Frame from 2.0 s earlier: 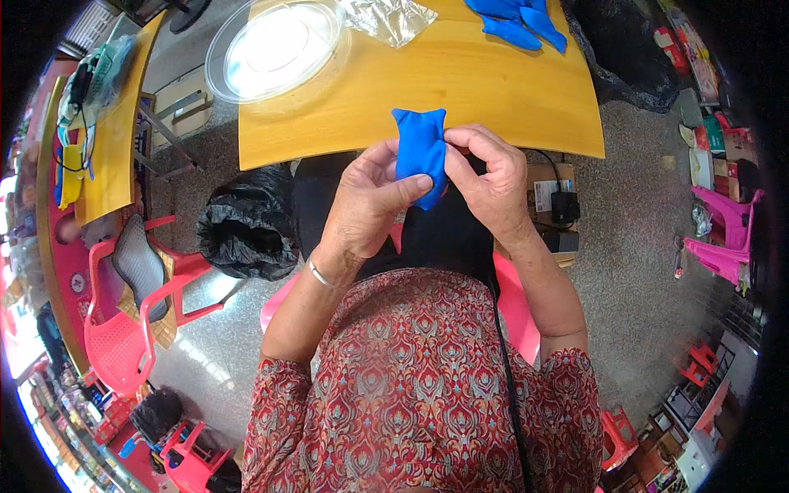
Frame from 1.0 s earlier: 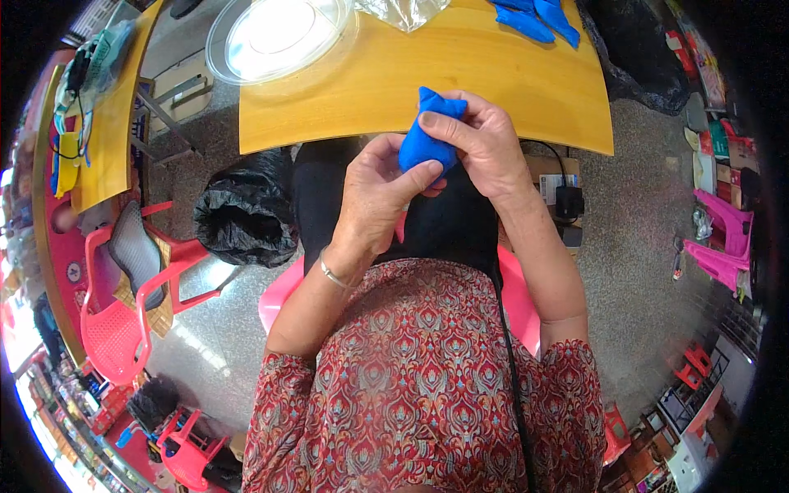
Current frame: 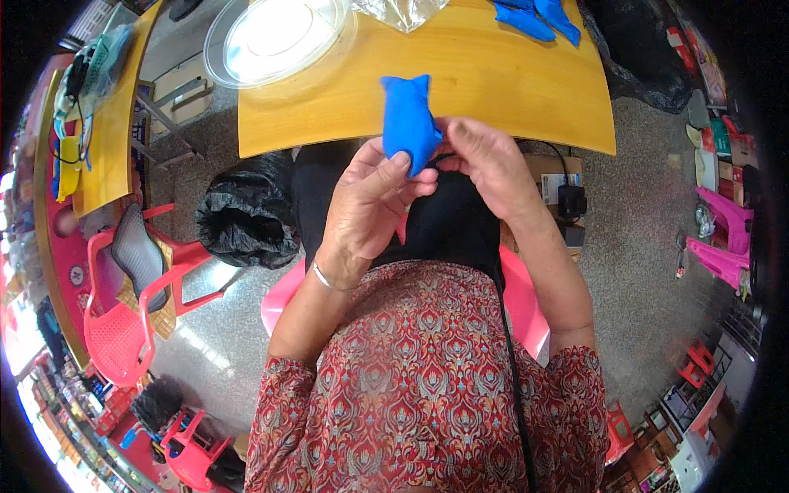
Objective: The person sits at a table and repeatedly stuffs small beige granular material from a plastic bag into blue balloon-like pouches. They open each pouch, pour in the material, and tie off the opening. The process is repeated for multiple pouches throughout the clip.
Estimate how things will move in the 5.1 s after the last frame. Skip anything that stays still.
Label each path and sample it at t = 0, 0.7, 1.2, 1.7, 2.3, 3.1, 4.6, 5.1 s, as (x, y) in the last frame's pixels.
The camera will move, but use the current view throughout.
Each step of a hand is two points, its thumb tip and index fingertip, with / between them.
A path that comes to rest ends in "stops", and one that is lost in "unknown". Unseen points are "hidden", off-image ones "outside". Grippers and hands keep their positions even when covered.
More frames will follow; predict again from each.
blue fabric pouch: (408, 123) (407, 159) (403, 161) (405, 143) (457, 103) (458, 110) (469, 90) (424, 91)
left hand: (405, 153)/(409, 143) (370, 164)/(370, 136) (361, 146)/(364, 141) (377, 124)/(389, 118) (368, 129)/(380, 124) (412, 143)/(421, 136) (323, 84)/(343, 70) (315, 96)/(323, 85)
right hand: (447, 127)/(426, 128) (438, 171)/(437, 131) (437, 162)/(434, 132) (437, 145)/(431, 126) (478, 111)/(477, 94) (465, 111)/(458, 98) (438, 109)/(454, 110) (404, 96)/(411, 101)

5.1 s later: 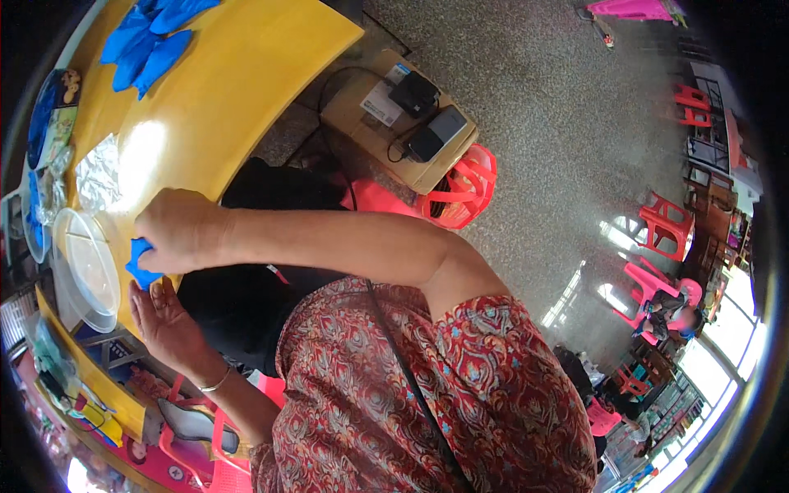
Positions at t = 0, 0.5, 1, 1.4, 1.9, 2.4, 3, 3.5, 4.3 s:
blue fabric pouch: (143, 261) (133, 254) (145, 271) (149, 281) (161, 271) (167, 239) (181, 20) (152, 34) (152, 34)
small plastic bag of beige granules: hidden hidden hidden hidden hidden (63, 164) (63, 164) (63, 164) (50, 185)
left hand: (135, 300)/(134, 281) (130, 308)/(128, 289) (129, 303)/(132, 270) (136, 301)/(131, 282) (141, 296)/(133, 285) (141, 274)/(133, 262) (155, 241)/(149, 232) (157, 246)/(152, 240) (157, 254)/(149, 246)
right hand: (155, 252)/(167, 237) (157, 233)/(163, 221) (154, 276)/(163, 256) (154, 285)/(151, 264) (165, 277)/(153, 253) (164, 232)/(164, 218) (179, 11)/outside (69, 174)/(65, 172) (43, 165)/(47, 161)

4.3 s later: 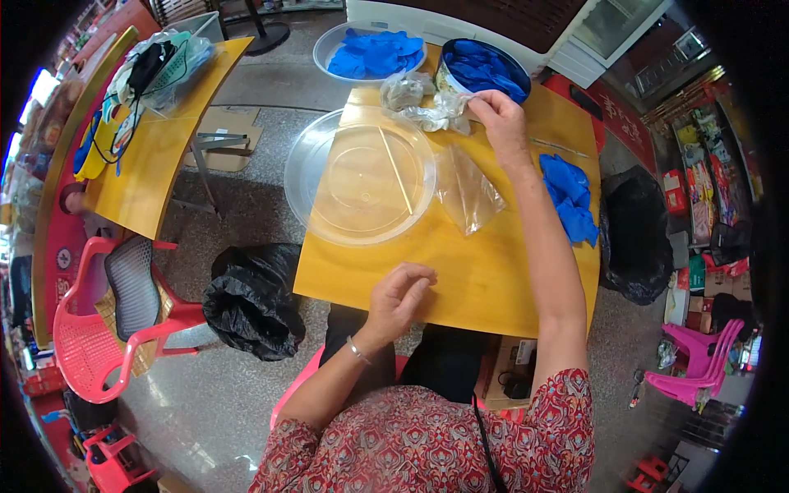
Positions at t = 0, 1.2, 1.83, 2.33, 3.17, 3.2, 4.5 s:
small plastic bag of beige granules: (446, 111) (476, 297) (464, 278) (499, 286) (502, 256) (505, 253) (494, 302)
left hand: (424, 284)/(428, 274) (465, 294)/(467, 272) (454, 285)/(450, 255) (444, 277)/(442, 259) (463, 245)/(461, 229) (461, 245)/(459, 228) (494, 300)/(495, 269)
right hand: (469, 101)/(465, 100) (500, 283)/(495, 273) (497, 297)/(491, 287) (518, 268)/(514, 258) (517, 257)/(517, 252) (518, 258)/(518, 254) (510, 279)/(504, 263)

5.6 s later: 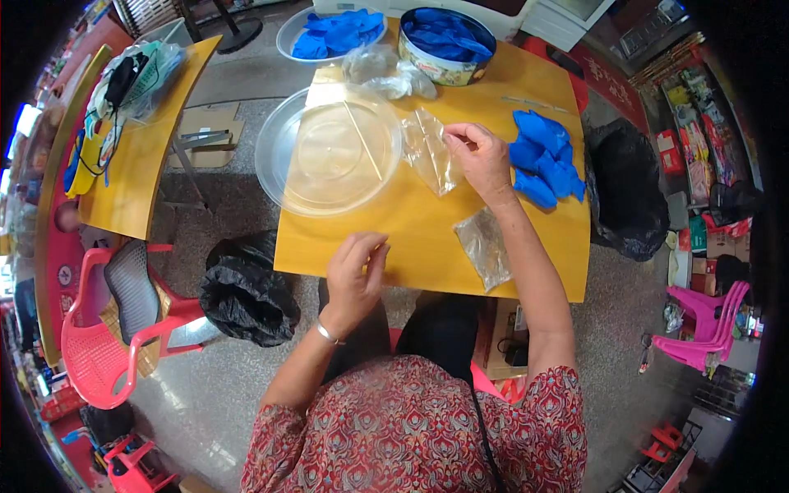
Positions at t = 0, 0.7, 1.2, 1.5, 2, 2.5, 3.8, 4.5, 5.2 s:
large clear round plastic dish: (329, 148) (329, 148) (329, 148) (329, 148) (323, 146) (188, 142) (125, 190) stops
thin wooden stick: (364, 141) (364, 141) (364, 141) (364, 141) (358, 136) (210, 109) (126, 189) stops
round printed tin of blue pouches: (446, 46) (446, 46) (457, 55) (473, 65) (437, 60) (453, 60) (455, 68) (461, 82) (461, 82)
blue fabric pouch: hidden hidden hidden hidden hidden hidden hidden (479, 50) (405, 230)
left hand: (384, 246)/(383, 237) (379, 247)/(377, 233) (379, 249)/(377, 233) (389, 251)/(388, 231) (341, 213)/(343, 194) (212, 208)/(213, 203) (217, 196)/(211, 173) (355, 222)/(358, 200) (404, 240)/(401, 225)
right hand: (449, 137)/(451, 131) (364, 39)/(366, 36) (460, 74)/(460, 67) (482, 67)/(482, 66) (444, 78)/(437, 61) (463, 87)/(458, 65) (485, 56)/(486, 56) (488, 56)/(485, 52) (432, 252)/(438, 215)

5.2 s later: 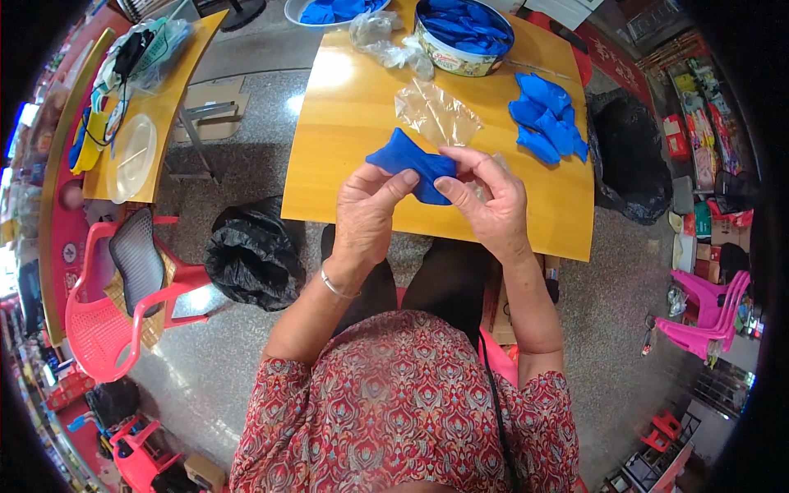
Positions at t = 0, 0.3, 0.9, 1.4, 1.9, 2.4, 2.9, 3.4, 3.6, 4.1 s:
blue fabric pouch: (413, 165) (405, 181) (410, 188) (418, 195) (428, 201) (427, 210) (424, 192) (413, 197) (417, 198) (422, 201)
left hand: (412, 175)/(409, 161) (410, 186)/(402, 177) (401, 200)/(406, 192) (402, 207)/(404, 190) (400, 203)/(406, 197) (411, 211)/(412, 196) (410, 212)/(404, 208) stops
right hand: (439, 186)/(445, 152) (432, 206)/(447, 166) (443, 194)/(440, 184) (436, 210)/(444, 199) (430, 222)/(442, 213) (439, 212)/(437, 200) (453, 194)/(475, 175) (419, 213)/(421, 210) (425, 209)/(425, 208) (433, 210)/(432, 212)

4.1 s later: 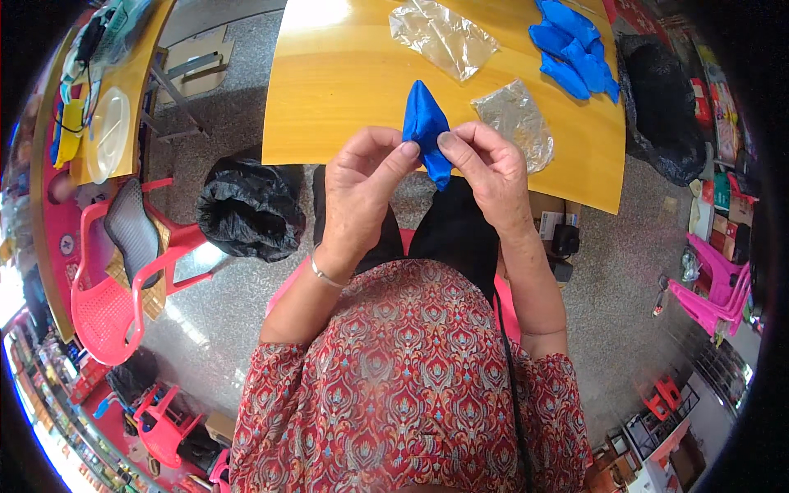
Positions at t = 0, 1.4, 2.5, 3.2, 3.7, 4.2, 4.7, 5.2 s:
small plastic bag of beige granules: (517, 124) (517, 124) (500, 140) (482, 130) (475, 132) (484, 149) stops
blue fabric pouch: (427, 132) (426, 135) (456, 95) (456, 102) (445, 100) (452, 107) (464, 116) (464, 123)
left hand: (409, 146)/(410, 144) (411, 141)/(402, 138) (433, 96)/(429, 92) (445, 112)/(444, 104) (439, 114)/(438, 105) (445, 119)/(451, 111) (456, 136)/(458, 119) (466, 119)/(464, 99)
right hand: (441, 143)/(440, 146) (445, 138)/(451, 136) (494, 116)/(500, 112) (470, 121)/(477, 109) (469, 124)/(473, 112) (464, 125)/(466, 101) (466, 120)/(481, 118) (468, 123)/(482, 116)

